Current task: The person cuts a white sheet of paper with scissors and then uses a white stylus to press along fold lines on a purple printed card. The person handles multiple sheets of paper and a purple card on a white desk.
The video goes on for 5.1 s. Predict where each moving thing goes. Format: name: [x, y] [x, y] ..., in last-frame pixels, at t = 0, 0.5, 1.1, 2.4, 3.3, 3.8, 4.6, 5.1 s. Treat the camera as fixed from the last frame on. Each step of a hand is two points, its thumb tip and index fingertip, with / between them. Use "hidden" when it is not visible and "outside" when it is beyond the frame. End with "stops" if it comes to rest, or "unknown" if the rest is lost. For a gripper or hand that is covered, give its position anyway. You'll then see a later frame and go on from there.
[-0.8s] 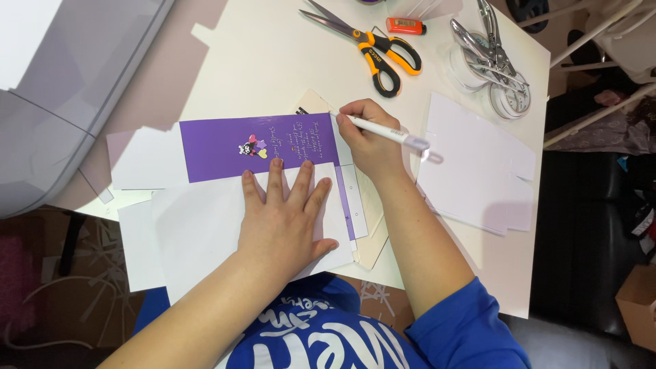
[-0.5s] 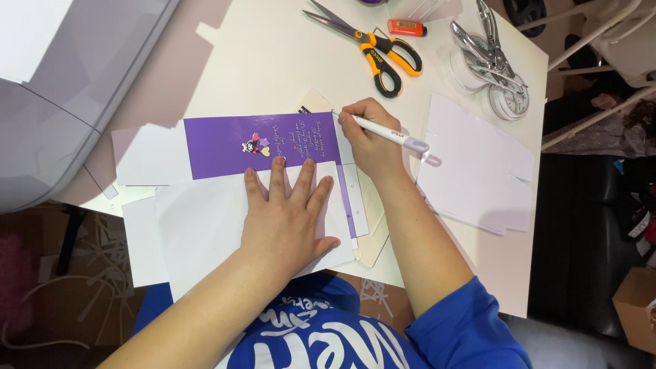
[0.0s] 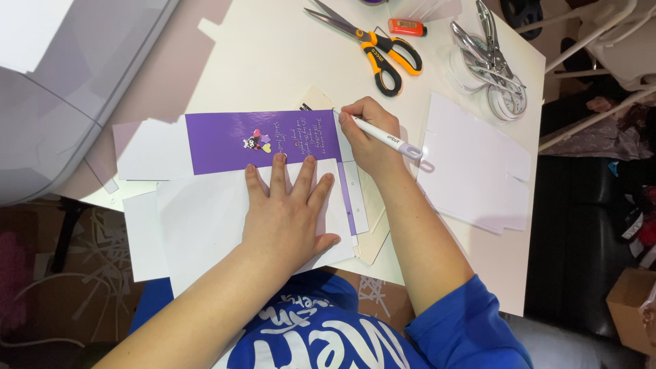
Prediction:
white scoring stylus: [382, 136] [396, 146] [385, 147] [410, 236] [382, 139] [400, 205] [392, 262] [443, 237]
purple printed card stacked with white sheets: [239, 188] [239, 188] [239, 188] [239, 188] [239, 188] [239, 188] [250, 194] [263, 203]
left hand: [340, 238]/[329, 173] [335, 242]/[325, 180] [328, 187]/[322, 161] [328, 186]/[327, 147] [328, 187]/[327, 148] [329, 187]/[328, 149] [303, 255]/[321, 221] [293, 260]/[324, 232]
right hand: [344, 114]/[344, 119] [367, 106]/[369, 98] [351, 124]/[353, 110] [367, 221]/[372, 227] [348, 122]/[347, 120] [364, 192]/[365, 198] [359, 233]/[352, 219] [414, 203]/[411, 197]

